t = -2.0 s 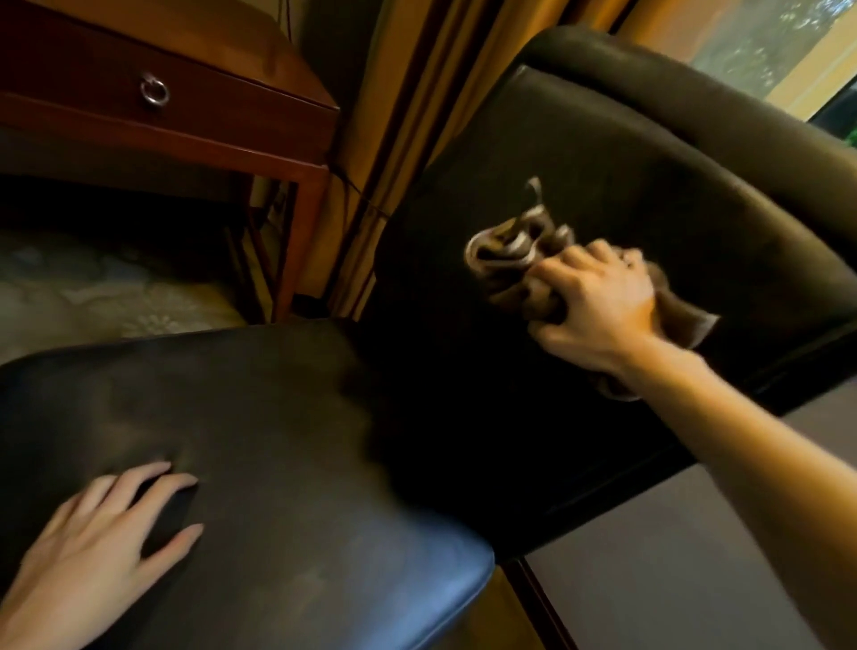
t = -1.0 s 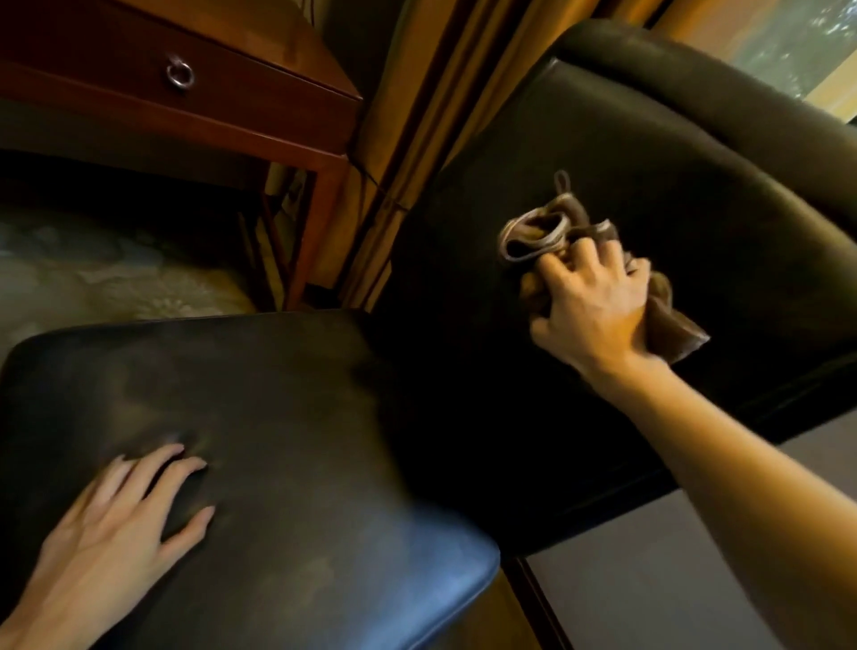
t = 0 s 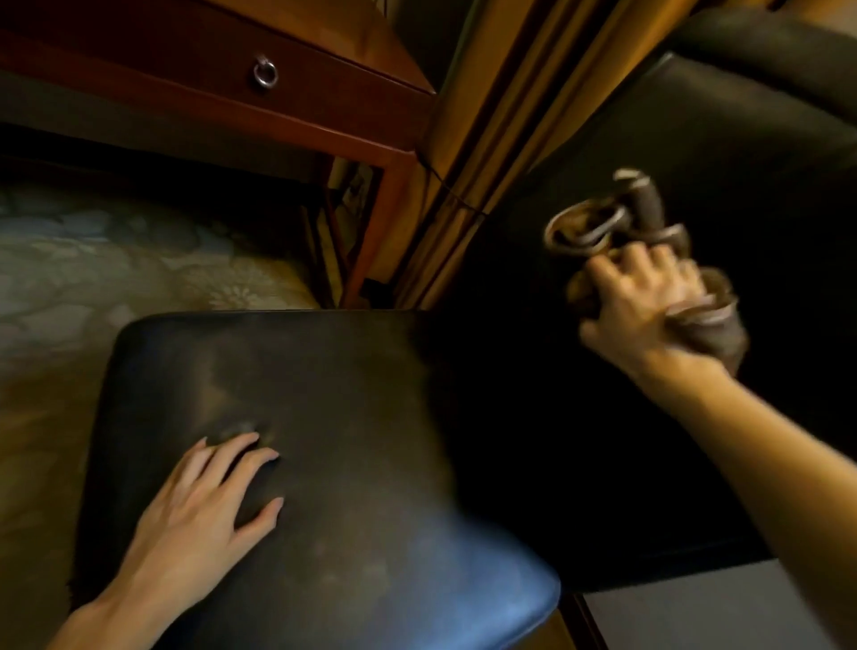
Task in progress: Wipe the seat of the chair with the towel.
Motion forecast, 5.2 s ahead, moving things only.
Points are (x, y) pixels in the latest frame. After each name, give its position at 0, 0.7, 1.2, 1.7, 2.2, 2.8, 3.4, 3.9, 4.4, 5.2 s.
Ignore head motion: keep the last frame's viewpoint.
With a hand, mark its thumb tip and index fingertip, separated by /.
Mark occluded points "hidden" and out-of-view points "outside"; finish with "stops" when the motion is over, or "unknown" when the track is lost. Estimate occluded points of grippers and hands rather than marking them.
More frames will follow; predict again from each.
brown towel: (636, 255) (743, 35) (508, 372) (624, 67) (568, 192) (598, 74) (572, 416) (852, 461) outside outside
black leather chair: (435, 409) (463, 399) (435, 411) (427, 405) (438, 380) (434, 393) (442, 406) (472, 429) (487, 383) (435, 355)
left hand: (296, 487)/(287, 434) (287, 484)/(281, 436) (290, 492)/(288, 447) (303, 391)/(285, 341) (302, 392)/(291, 348) (279, 408)/(253, 378) (262, 425)/(244, 384) (281, 510)/(267, 450) (411, 460)/(372, 392) (326, 471)/(357, 398)
right hand: (595, 326)/(607, 280) (679, 130)/(696, 46) (479, 430)/(477, 389) (606, 133)/(630, 88) (538, 231)/(537, 217) (547, 150)/(542, 126) (556, 444)/(561, 440) (856, 569)/(785, 500) outside (459, 44)/outside

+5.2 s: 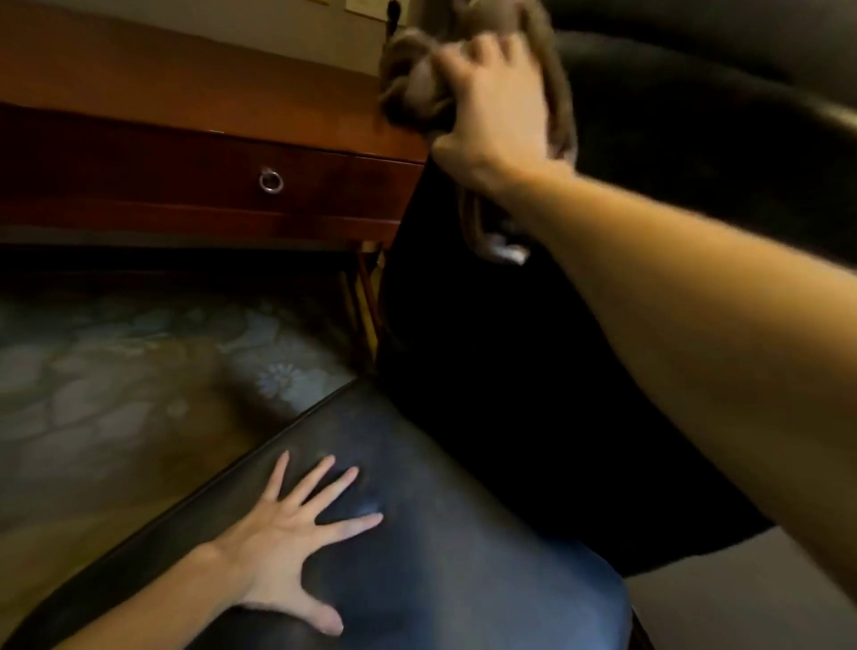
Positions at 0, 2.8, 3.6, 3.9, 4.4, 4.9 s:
brown towel: (462, 80) (616, 552) (351, 412) (231, 522) (338, 430) (212, 516)
black leather chair: (462, 462) (434, 525) (376, 550) (394, 539) (363, 574) (329, 578)
left hand: (338, 630)/(377, 520) (278, 515)/(259, 474) (130, 568)/(124, 561) (109, 565)/(116, 564) (21, 630)/(63, 647) (2, 620)/(83, 638)
right hand: (439, 139)/(439, 73) (591, 622)/(571, 567) (329, 412)/(341, 380) (192, 554)/(204, 510) (293, 421)/(321, 364) (161, 559)/(210, 498)

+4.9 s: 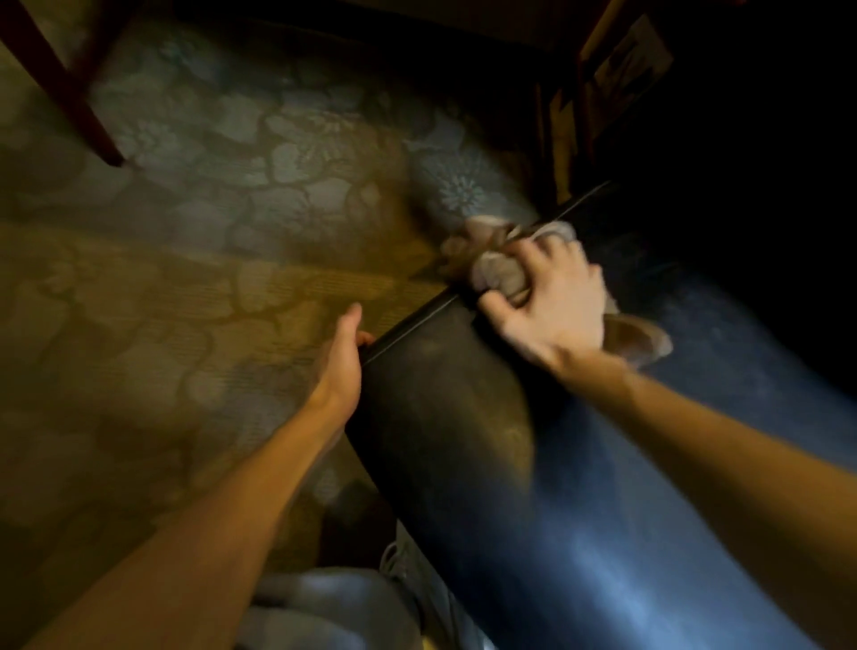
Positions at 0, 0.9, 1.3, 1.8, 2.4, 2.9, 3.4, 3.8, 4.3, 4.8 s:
brown towel: (522, 275) (439, 391) (378, 301) (535, 528) (538, 548) (501, 461) outside (610, 639) (573, 411) (580, 553)
black leather chair: (643, 369) (677, 413) (650, 412) (659, 406) (662, 410) (668, 431) (652, 427) (663, 421) (681, 457) (677, 422)
left hand: (356, 301)/(382, 344) (301, 285)/(387, 317) (272, 281)/(362, 301) (327, 305)/(373, 322) (366, 327)/(386, 377) (397, 384)/(452, 437) (404, 390)/(399, 416) (423, 398)/(403, 417) (436, 415)/(393, 419) (426, 359)/(384, 374)
right hand: (484, 297)/(506, 261) (376, 454)/(380, 385) (372, 367)/(351, 297) (554, 622)/(495, 544) outside/(479, 633) (456, 576)/(432, 494) outside outside (564, 490)/(545, 401) outside/(538, 573)

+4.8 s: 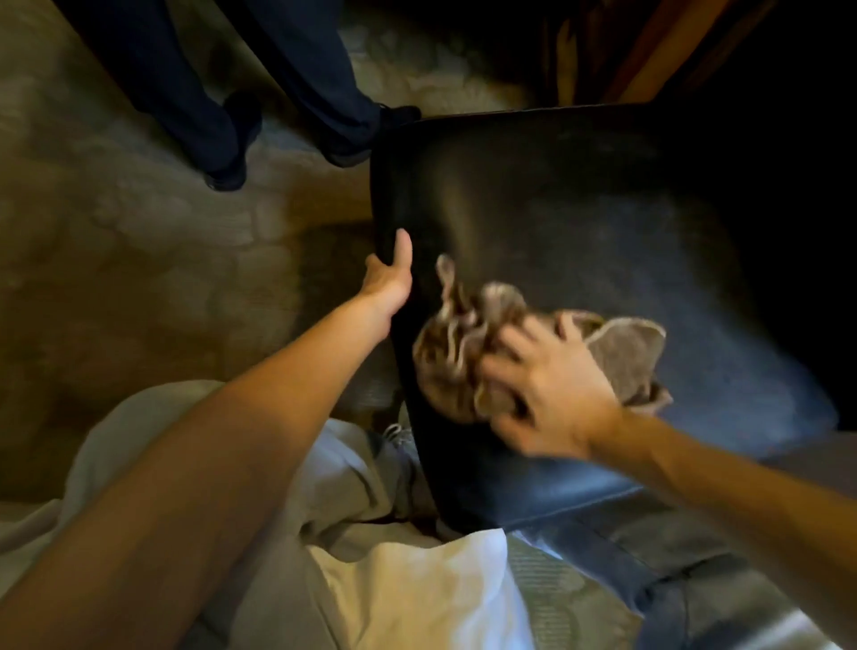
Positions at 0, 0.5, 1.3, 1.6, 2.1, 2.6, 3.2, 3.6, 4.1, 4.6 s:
brown towel: (516, 355) (494, 252) (594, 198) (562, 165) (543, 257) (624, 184) (607, 168) (559, 349) (584, 277) (550, 266)
black leather chair: (616, 275) (620, 300) (631, 303) (617, 304) (625, 292) (635, 300) (611, 295) (627, 287) (647, 296) (629, 289)
left hand: (400, 225)/(372, 254) (411, 272)/(380, 294) (413, 252)/(377, 265) (410, 246)/(380, 261) (411, 236)/(384, 255) (410, 237)/(382, 257) (414, 224)/(384, 243) (409, 225)/(378, 243) (406, 237)/(374, 253) (409, 245)/(374, 254)
right hand: (492, 420)/(484, 376) (496, 294)/(479, 213) (592, 244)/(596, 173) (540, 151)/(559, 91) (521, 296)/(532, 257) (621, 219)/(641, 171) (596, 166)/(636, 137) (539, 370)/(555, 347) (609, 239)/(613, 211) (510, 274)/(534, 239)

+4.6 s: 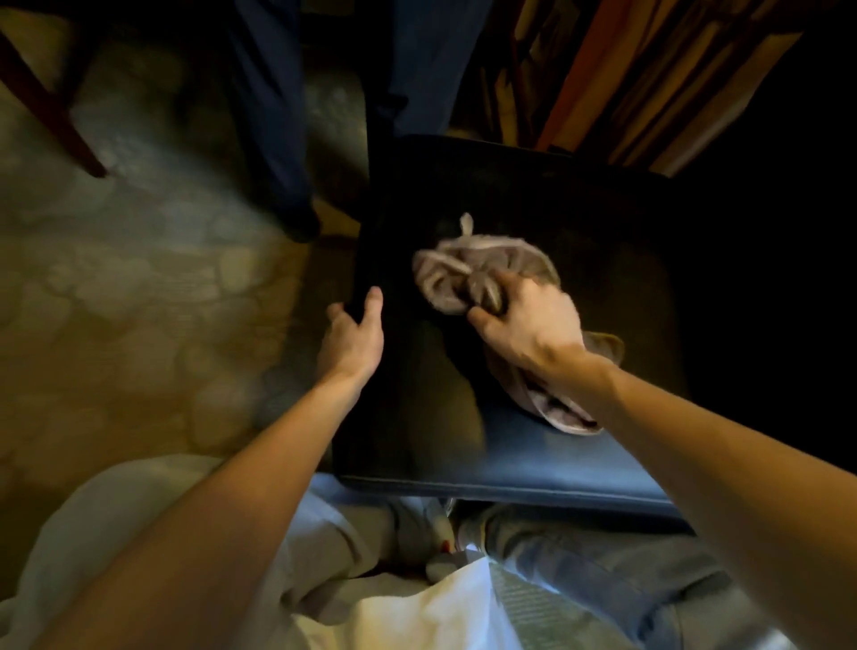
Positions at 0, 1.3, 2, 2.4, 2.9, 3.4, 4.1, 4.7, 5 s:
brown towel: (506, 302) (501, 210) (442, 213) (434, 255) (621, 228) (609, 231) (615, 420) (627, 378) (621, 447)
black leather chair: (583, 315) (553, 322) (555, 322) (559, 317) (568, 321) (544, 325) (582, 347) (557, 346) (564, 351)
left hand: (372, 292)/(340, 302) (370, 267)/(354, 285) (366, 285)/(356, 300) (367, 291)/(353, 302) (358, 285)/(349, 295) (359, 264)/(350, 278) (344, 304)/(327, 325) (339, 312)/(350, 335) (342, 313)/(359, 340)
right hand: (469, 312)/(489, 277) (453, 197)/(475, 179) (401, 167)/(410, 108) (393, 257)/(398, 233) (612, 207)/(623, 167) (593, 205)/(608, 181) (603, 417)/(616, 373) (626, 354)/(646, 309) (626, 425)/(650, 376)

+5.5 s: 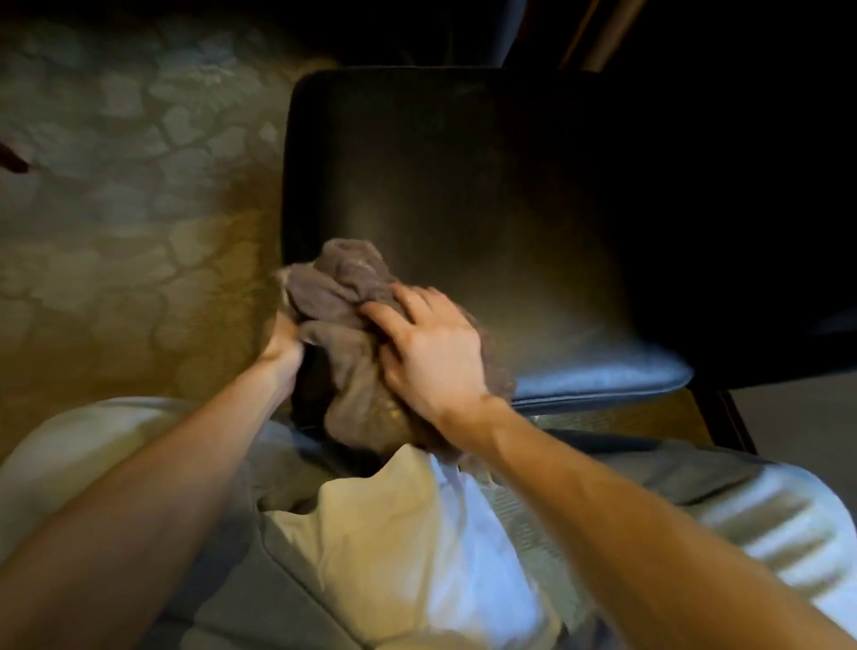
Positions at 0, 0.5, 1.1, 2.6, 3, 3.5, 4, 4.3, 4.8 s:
brown towel: (375, 348) (619, 307) (427, 332) (315, 301) (533, 110) (559, 176) (547, 359) (377, 378) (265, 166)
black leather chair: (522, 241) (515, 254) (515, 244) (513, 240) (493, 244) (481, 246) (507, 247) (505, 232) (462, 241)
left hand: (297, 300)/(317, 307) (273, 274)/(300, 297) (263, 259)/(281, 293) (288, 303)/(298, 305) (311, 204)/(278, 209) (311, 204)/(283, 204) (302, 245)/(270, 250) (286, 259)/(298, 287) (221, 253)/(298, 289)
right hand: (388, 339)/(375, 303) (600, 293)/(629, 247) (411, 317)/(429, 316) (302, 279)/(310, 238) (528, 80)/(550, 33) (546, 146)/(563, 116) (542, 332)/(553, 311) (337, 349)/(337, 313) (222, 115)/(201, 63)

